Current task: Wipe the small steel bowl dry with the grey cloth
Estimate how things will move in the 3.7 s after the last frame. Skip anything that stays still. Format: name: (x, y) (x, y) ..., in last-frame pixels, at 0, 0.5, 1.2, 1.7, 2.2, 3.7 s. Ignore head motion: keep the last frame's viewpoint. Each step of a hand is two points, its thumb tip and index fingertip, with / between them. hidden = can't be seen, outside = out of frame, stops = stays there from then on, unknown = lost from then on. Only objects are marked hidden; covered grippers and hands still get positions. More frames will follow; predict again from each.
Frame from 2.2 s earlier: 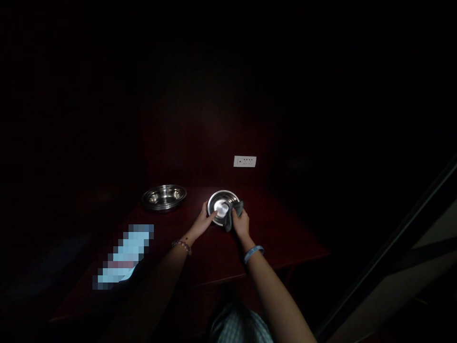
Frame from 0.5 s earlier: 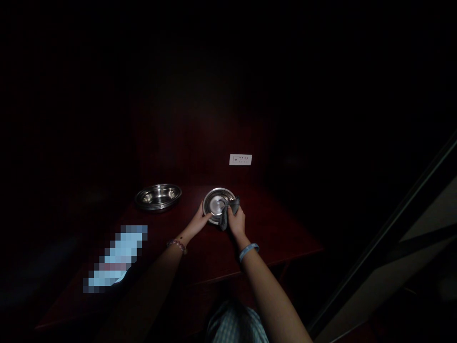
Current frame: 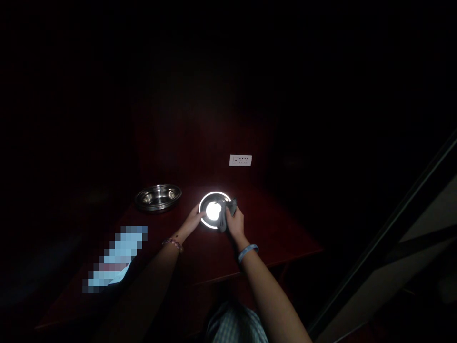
left hand: (206, 212)/(209, 201) (206, 209)/(209, 204) (218, 215)/(211, 201) (210, 209)/(211, 202) stops

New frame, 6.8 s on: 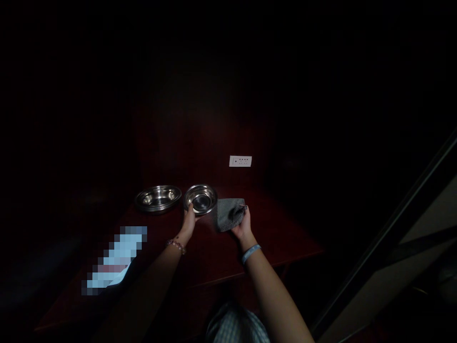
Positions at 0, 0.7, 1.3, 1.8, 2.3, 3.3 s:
small steel bowl: (201, 200) (209, 200) (213, 202) (230, 196) (262, 194) (254, 192)
grey cloth: (230, 213) (224, 227) stops
left hand: (192, 200)/(191, 197) (203, 201)/(202, 199) (202, 201)/(204, 201) (214, 206)/(212, 199) (236, 240)/(242, 226) (235, 231)/(241, 224)
right hand: (241, 199)/(229, 203) (246, 205)/(244, 200) (210, 220)/(209, 214) (227, 206)/(224, 203) (259, 197)/(257, 196) (249, 195)/(249, 190)

